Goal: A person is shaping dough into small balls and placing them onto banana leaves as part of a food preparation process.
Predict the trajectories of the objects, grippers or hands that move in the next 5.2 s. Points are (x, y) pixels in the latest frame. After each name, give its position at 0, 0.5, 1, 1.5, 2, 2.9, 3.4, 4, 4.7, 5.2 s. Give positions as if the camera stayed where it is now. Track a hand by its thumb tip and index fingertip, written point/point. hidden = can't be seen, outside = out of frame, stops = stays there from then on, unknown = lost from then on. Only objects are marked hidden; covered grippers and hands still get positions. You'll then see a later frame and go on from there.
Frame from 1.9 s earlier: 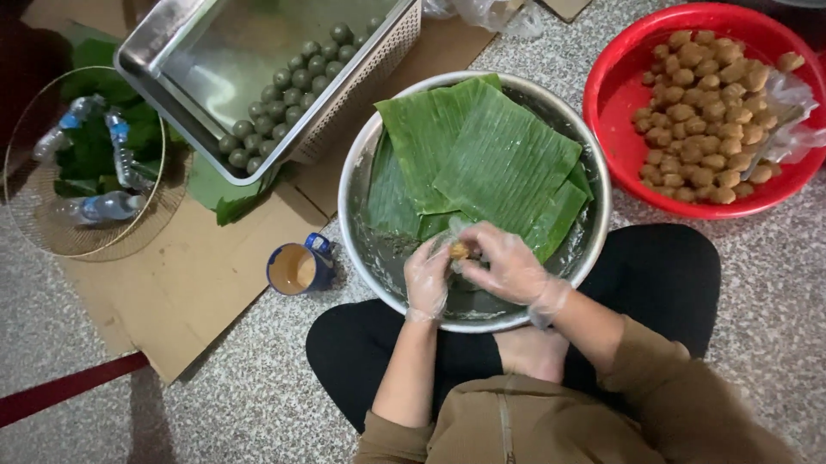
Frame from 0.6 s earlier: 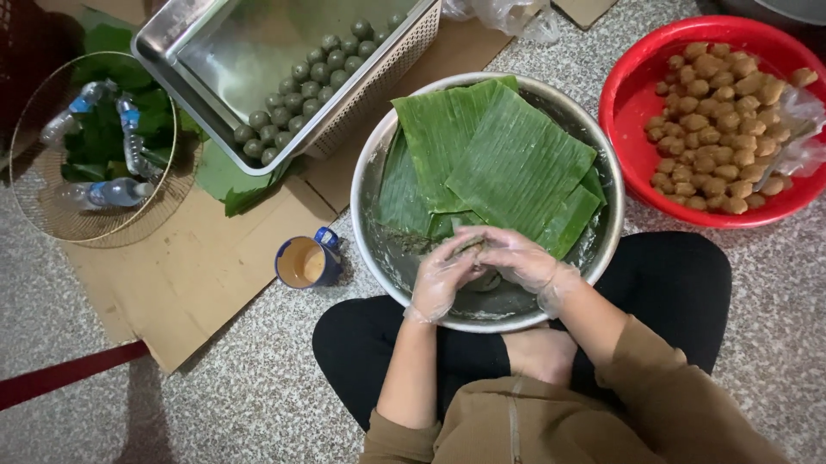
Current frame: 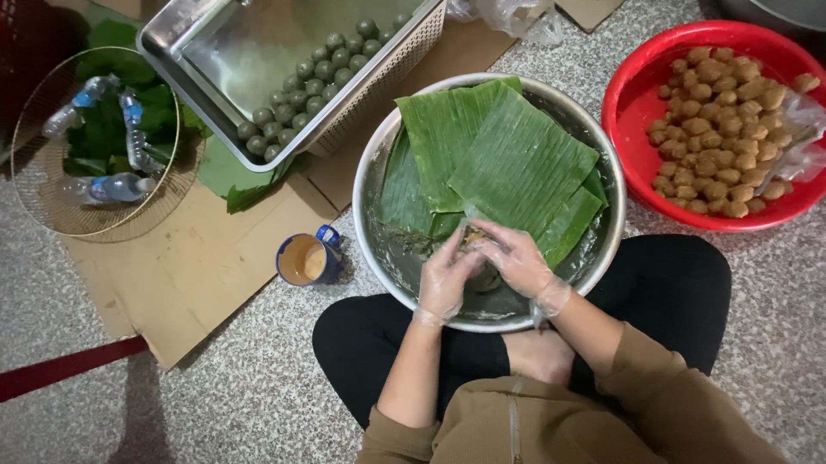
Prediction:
green dough ball: (474, 242) (476, 246) (477, 251) (471, 260) (457, 264) hidden hidden (463, 256) (457, 256) (427, 240)
left hand: (472, 258)/(457, 231) (472, 259)/(462, 233) (469, 253)/(472, 226) (462, 254)/(464, 230) (439, 245)/(457, 242) (408, 238)/(457, 213) (413, 242)/(423, 222) (402, 244)/(442, 223) (443, 258)/(448, 237) (409, 240)/(422, 223)
right hand: (478, 249)/(473, 223) (487, 245)/(474, 233) (468, 268)/(475, 236) (472, 254)/(463, 242) (465, 266)/(453, 257) (385, 311)/(378, 228) (408, 262)/(410, 200) (486, 206)/(447, 235) (469, 257)/(452, 219) (456, 248)/(450, 228)

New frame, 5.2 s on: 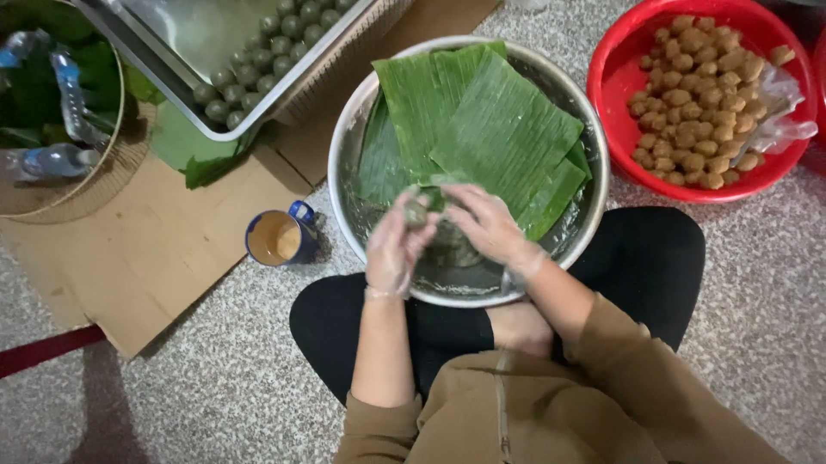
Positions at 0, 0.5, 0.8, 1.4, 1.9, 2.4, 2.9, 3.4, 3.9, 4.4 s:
green dough ball: (416, 214) (399, 211) (411, 211) (425, 223) (426, 230) (424, 227) (429, 229) (433, 230) (438, 232) (395, 127)
left hand: (397, 213)/(409, 196) (383, 213)/(392, 187) (396, 219)/(400, 195) (425, 229)/(420, 207) (412, 223)/(420, 214) (399, 219)/(432, 206) (428, 213)/(444, 192) (429, 208)/(444, 192) (410, 223)/(414, 190) (334, 218)/(347, 197)
right hand: (446, 221)/(439, 201) (449, 252)/(451, 257) (446, 224)/(436, 211) (435, 237)/(424, 229) (430, 228)/(423, 206) (407, 238)/(403, 210) (391, 261)/(383, 208) (383, 278)/(373, 210) (433, 194)/(413, 171) (397, 106)/(388, 99)

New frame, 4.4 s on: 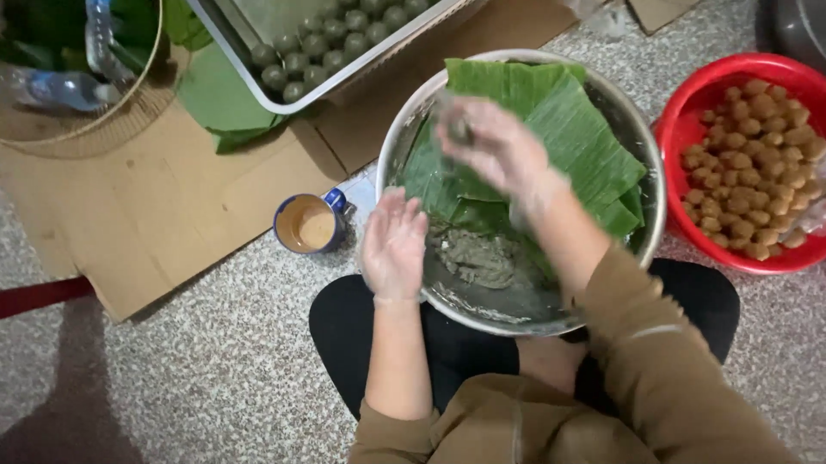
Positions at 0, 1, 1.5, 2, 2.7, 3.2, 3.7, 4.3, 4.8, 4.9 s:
green dough ball: hidden hidden (462, 255) (479, 251) (489, 249) hidden hidden (477, 246) (477, 239) (483, 235)
left hand: (371, 214)/(387, 194) (390, 194)/(397, 184) (386, 199)/(399, 187) (480, 227)/(473, 240) (443, 213)/(454, 200) (431, 228)/(483, 212) (448, 229)/(478, 208) (469, 227)/(478, 215) (455, 230)/(479, 210) (449, 234)/(480, 210)
right hand: (468, 110)/(457, 100) (450, 168)/(424, 129) (476, 276)/(457, 250) (469, 269)/(470, 214) (477, 267)/(479, 222) (391, 311)/(395, 220) (436, 249)/(448, 179) (500, 208)/(492, 194) (472, 252)/(481, 242) (475, 255)/(483, 236)

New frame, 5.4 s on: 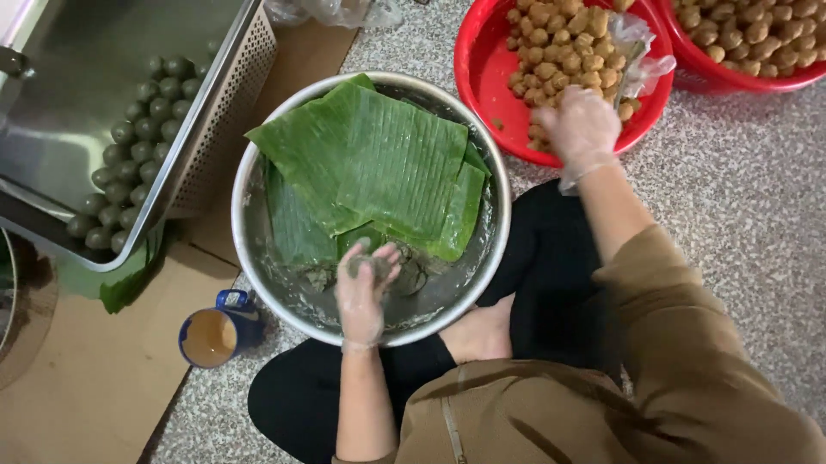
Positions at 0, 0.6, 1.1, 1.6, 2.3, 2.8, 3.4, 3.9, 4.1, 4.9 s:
green dough ball: (368, 268) (380, 259) (384, 258) (383, 271) (389, 264) (378, 281) (388, 273) (390, 269) (391, 267) (380, 279)
left hand: (365, 262)/(364, 244) (370, 262)/(379, 255) (379, 266)/(375, 241) (394, 281)/(372, 244) (393, 280)/(373, 250) (396, 284)/(377, 264) (379, 275)/(381, 255) (390, 277)/(379, 258) (387, 275)/(377, 256) (369, 270)/(369, 258)
right hand: (541, 110)/(562, 120) (552, 115)/(574, 100) (386, 263)/(381, 246) (394, 273)/(373, 260) (395, 277)/(380, 251) (386, 289)/(377, 270) (396, 287)/(388, 263) (395, 275)/(395, 263) (395, 286)/(389, 266) (380, 288)/(368, 273)

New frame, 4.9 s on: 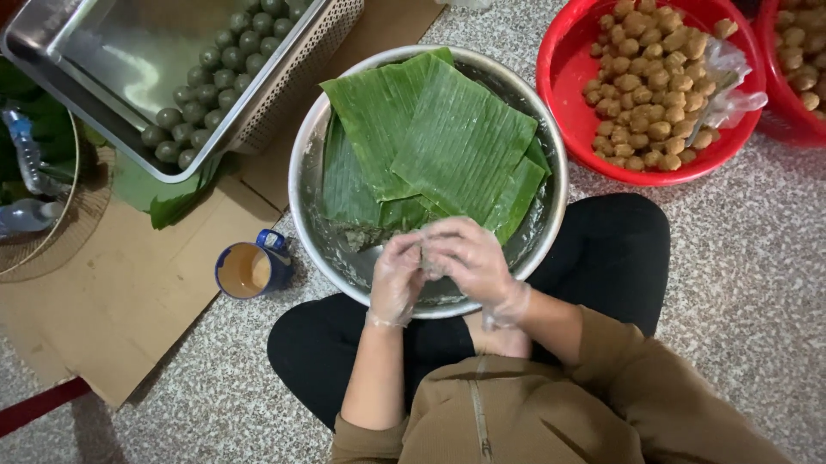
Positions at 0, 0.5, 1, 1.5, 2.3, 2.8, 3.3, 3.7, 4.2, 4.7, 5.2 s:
green dough ball: (427, 258) (419, 251) (434, 242) (436, 253) (428, 252) (433, 249) (438, 258) (444, 257) (441, 266) stops
left hand: (417, 247)/(418, 236) (405, 239)/(413, 237) (419, 244)/(422, 225) (412, 242)/(431, 247) (430, 260)/(424, 238) (447, 274)/(421, 227) (432, 271)/(425, 242) (438, 274)/(435, 246) (431, 279)/(429, 251) (448, 289)/(436, 254) (436, 269)/(429, 255)
right hand: (429, 266)/(420, 248) (417, 273)/(414, 229) (427, 267)/(425, 224) (437, 273)/(430, 243) (440, 270)/(429, 237) (445, 262)/(437, 232) (439, 284)/(432, 240) (438, 277)/(436, 244) (443, 272)/(438, 250) (452, 272)/(445, 253) (442, 276)/(434, 264)

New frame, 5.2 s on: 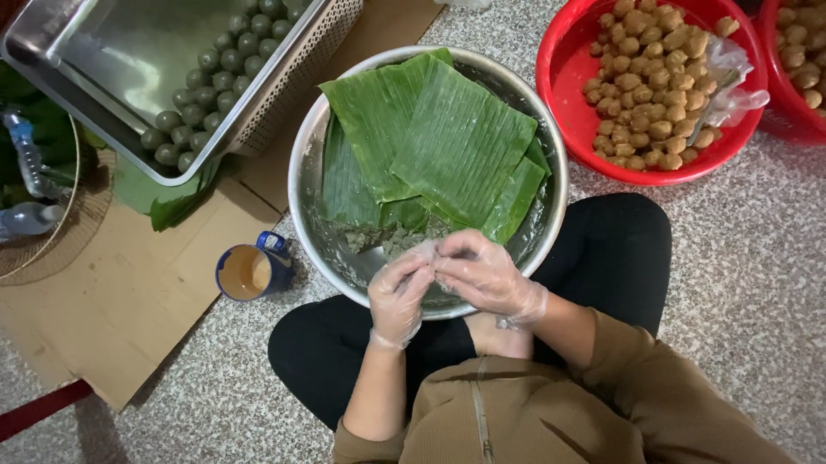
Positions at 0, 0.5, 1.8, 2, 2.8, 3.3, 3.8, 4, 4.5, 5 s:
green dough ball: (434, 267) (434, 256) hidden hidden hidden (429, 232) hidden hidden hidden hidden
left hand: (434, 269)/(427, 256) (426, 265)/(424, 248) (392, 234)/(446, 220) (365, 219)/(387, 201) (346, 253)/(385, 206) (330, 241)/(353, 225) (347, 224)/(362, 215) (353, 226)/(364, 216) (322, 223)/(330, 212) (391, 231)/(396, 239)
right hand: (440, 276)/(432, 264) (441, 264)/(437, 255) (348, 318)/(333, 240) (366, 290)/(345, 226) (342, 312)/(329, 242) (431, 185)/(412, 229) unknown

